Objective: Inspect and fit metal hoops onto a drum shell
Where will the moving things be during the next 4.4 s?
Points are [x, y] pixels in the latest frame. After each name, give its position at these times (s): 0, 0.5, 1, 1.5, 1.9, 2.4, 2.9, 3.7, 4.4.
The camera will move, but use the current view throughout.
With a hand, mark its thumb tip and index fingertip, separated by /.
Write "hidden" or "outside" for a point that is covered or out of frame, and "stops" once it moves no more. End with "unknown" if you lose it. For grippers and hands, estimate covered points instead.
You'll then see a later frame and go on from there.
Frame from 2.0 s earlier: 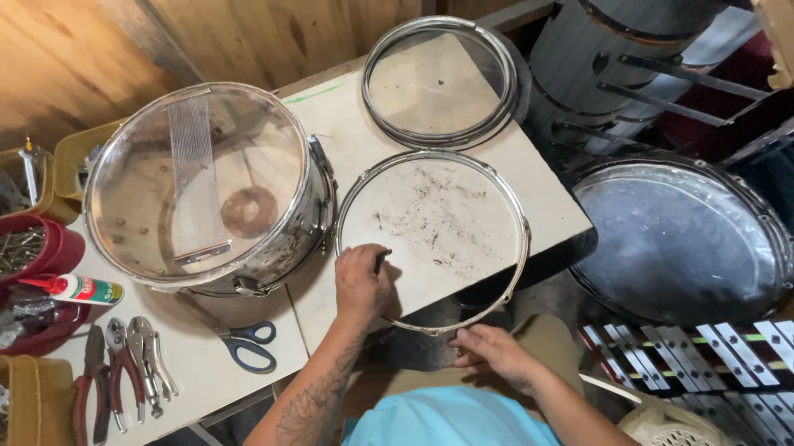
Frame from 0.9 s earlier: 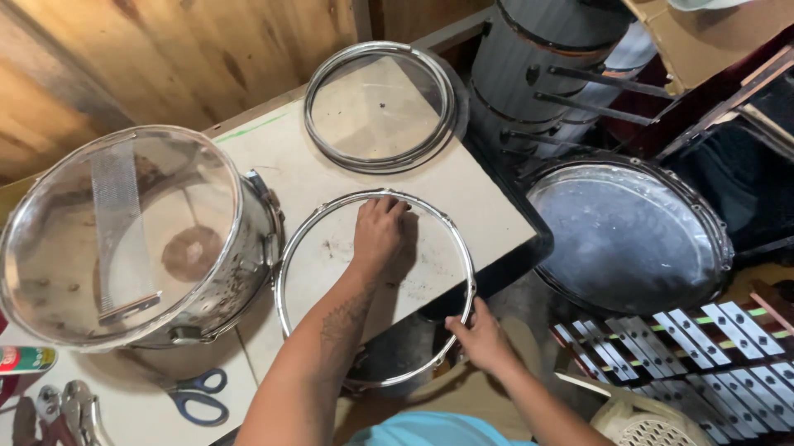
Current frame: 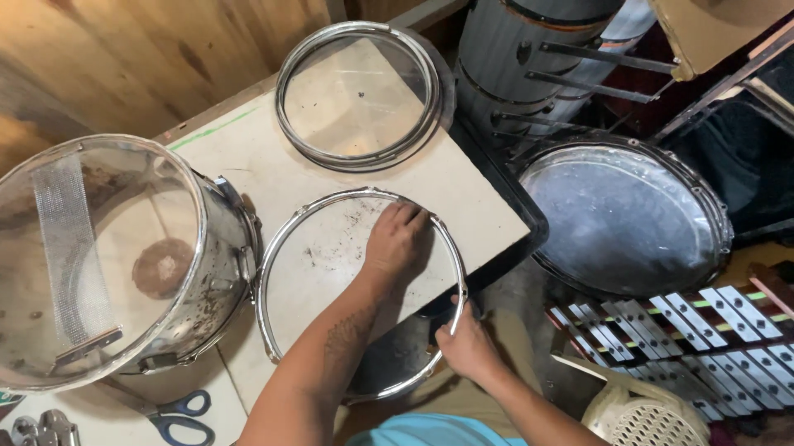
small dark sandpaper piece: [424, 217] [423, 221] [423, 227] [439, 229] [431, 222] [419, 209] [414, 214] [423, 213] [452, 253]
left hand: [425, 222]/[428, 219] [448, 254]/[452, 237] [445, 256]/[452, 243] [443, 232]/[446, 224] [433, 245]/[433, 232] [416, 227]/[424, 211] [413, 231]/[417, 213] [422, 225]/[425, 210] [455, 266]/[457, 256]
right hand: [446, 329]/[454, 298] [443, 327]/[453, 299] [445, 324]/[455, 297] [444, 325]/[453, 298] [444, 324]/[452, 297] [446, 304]/[468, 281] [440, 315]/[464, 293] [455, 299]/[466, 263] [454, 295]/[463, 258]

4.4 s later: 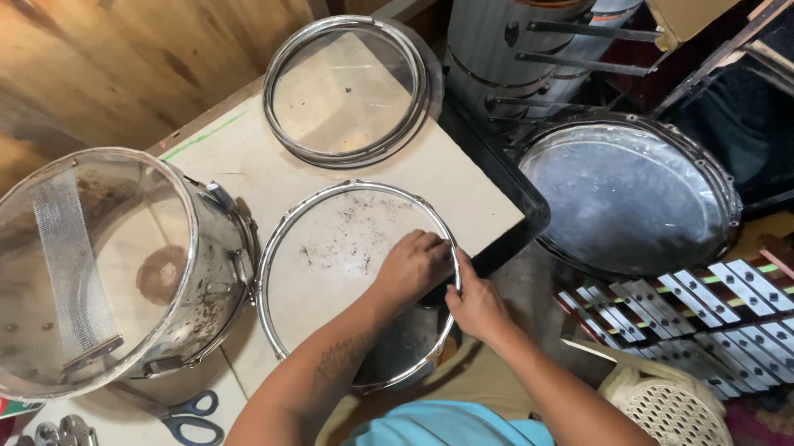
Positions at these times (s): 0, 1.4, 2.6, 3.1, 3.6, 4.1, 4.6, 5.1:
chrome drum hoop: [357, 285] [357, 275] [368, 281] [396, 266] [395, 229] [377, 283] [359, 309] [355, 309]
small dark sandpaper piece: [447, 247] [425, 221] [405, 228] [352, 242] [359, 298] [350, 302] [354, 249] [375, 210]
left hand: [450, 259]/[453, 249] [422, 228]/[427, 218] [400, 235]/[410, 225] [349, 250]/[356, 238] [354, 306]/[362, 293] [344, 310]/[352, 298] [347, 257]/[354, 243] [371, 220]/[373, 206]
right hand: [452, 289]/[460, 250] [428, 312]/[457, 270] [457, 271]/[487, 238] [491, 248]/[493, 233] [492, 224]/[494, 206] [455, 231]/[454, 218] [414, 237]/[418, 211] [443, 286]/[447, 249]

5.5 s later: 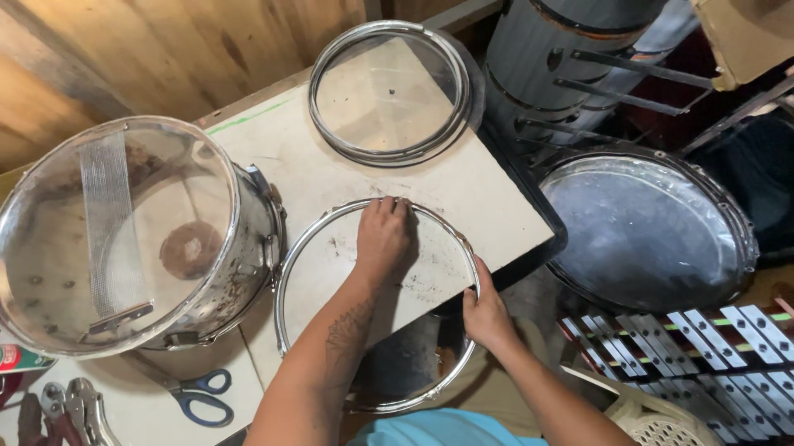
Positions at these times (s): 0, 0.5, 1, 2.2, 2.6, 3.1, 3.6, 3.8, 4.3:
chrome drum hoop: [377, 305] [377, 306] [375, 307] [378, 305] [382, 302] [381, 292] [406, 222] [402, 239] [411, 221]
small dark sandpaper piece: [403, 203] hidden hidden [346, 257] [321, 273] [214, 312] [334, 332] [349, 337] [298, 320]
left hand: [406, 221]/[407, 207] [435, 238]/[432, 224] [441, 245]/[446, 227] [352, 266]/[350, 257] [321, 279]/[325, 269] [217, 306]/[221, 299] [350, 327]/[351, 321] [368, 345]/[368, 340] [297, 324]/[307, 319]
right hand: [470, 288]/[476, 252] [472, 289]/[476, 260] [470, 292]/[475, 260] [458, 307]/[475, 274] [387, 408]/[384, 390] [411, 382]/[405, 370] [417, 239]/[407, 187] [385, 268]/[394, 175] [472, 162]/[466, 107]

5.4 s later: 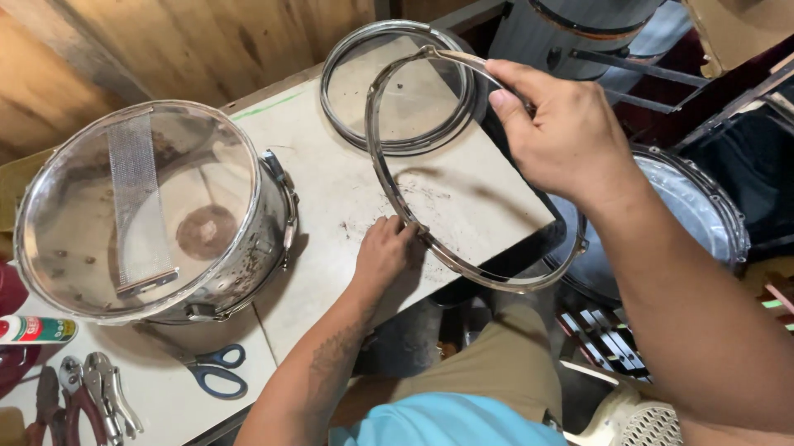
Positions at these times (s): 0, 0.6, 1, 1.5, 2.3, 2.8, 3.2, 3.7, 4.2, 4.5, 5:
chrome drum hoop: [476, 170] [452, 178] [448, 179] [445, 180] [443, 185] [443, 183] [441, 183] [433, 181] [430, 183] stops
small dark sandpaper piece: [414, 235] [421, 235] [419, 233] [419, 230] [383, 226] [419, 232] [437, 245] [417, 229] [411, 228] [403, 220] [416, 234]
left hand: [404, 242]/[413, 224] [420, 247]/[418, 239] [415, 234]/[420, 233] [406, 239]/[410, 227] [385, 231]/[378, 220] [417, 251]/[419, 228] [436, 256]/[440, 252] [413, 246]/[416, 231] [406, 245]/[406, 221] [400, 236]/[401, 220] [421, 240]/[429, 236]
right hand: [498, 97]/[489, 66] [478, 135]/[443, 85] [474, 143]/[433, 89] [472, 148]/[429, 92] [452, 149]/[422, 97] [457, 152]/[424, 95] [450, 152]/[418, 94] [446, 155]/[412, 97] [442, 157]/[409, 100] stops

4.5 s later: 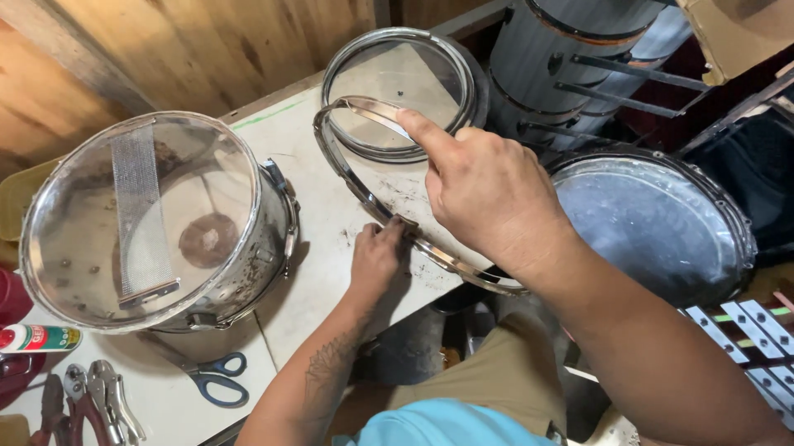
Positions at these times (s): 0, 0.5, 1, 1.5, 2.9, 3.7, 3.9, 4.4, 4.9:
chrome drum hoop: [427, 195] [429, 196] [429, 196] [445, 184] [433, 186] [439, 182] stops
small dark sandpaper piece: [406, 227] [419, 242] [426, 247] [402, 265] hidden hidden hidden hidden hidden
left hand: [403, 243]/[404, 227] [424, 248]/[432, 244] [429, 256]/[441, 249] [403, 273]/[399, 260] [427, 259]/[420, 259] [446, 269]/[436, 267] [428, 257]/[419, 260] [436, 264]/[428, 262] [429, 270]/[426, 260]
right hand: [436, 171]/[402, 114] [439, 170]/[404, 115] [437, 168]/[405, 113] [466, 150]/[439, 90] [447, 147]/[413, 95] [460, 143]/[418, 88] stops

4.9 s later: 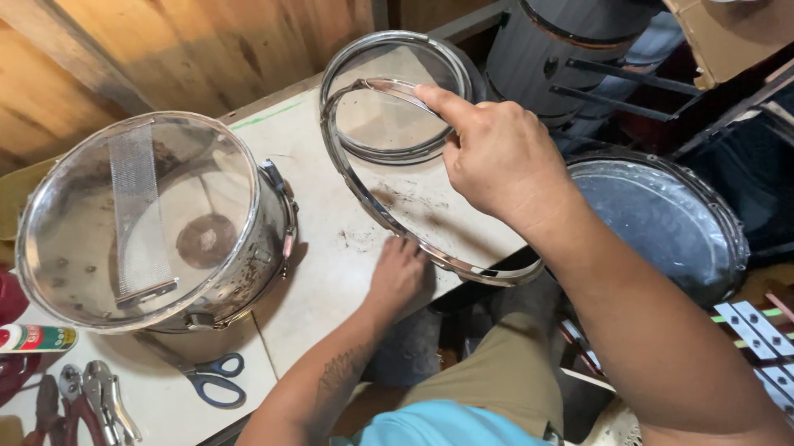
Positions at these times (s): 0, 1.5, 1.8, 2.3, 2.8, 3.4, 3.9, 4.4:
chrome drum hoop: [437, 181] [371, 214] [360, 219] [351, 225] [342, 225] [349, 226] [388, 190] [434, 177]
left hand: [425, 270]/[423, 261] [366, 275]/[368, 267] [368, 293]/[383, 282] [367, 283]/[371, 280] [371, 285]/[377, 277] [385, 281]/[385, 280] [357, 273]/[367, 264] [340, 277]/[352, 264]
right hand: [460, 145]/[419, 88] [375, 167]/[352, 131] [379, 168]/[346, 130] [366, 185]/[343, 132] [367, 187]/[338, 137] [374, 190]/[349, 142] [431, 156]/[407, 109] [496, 132]/[494, 94]

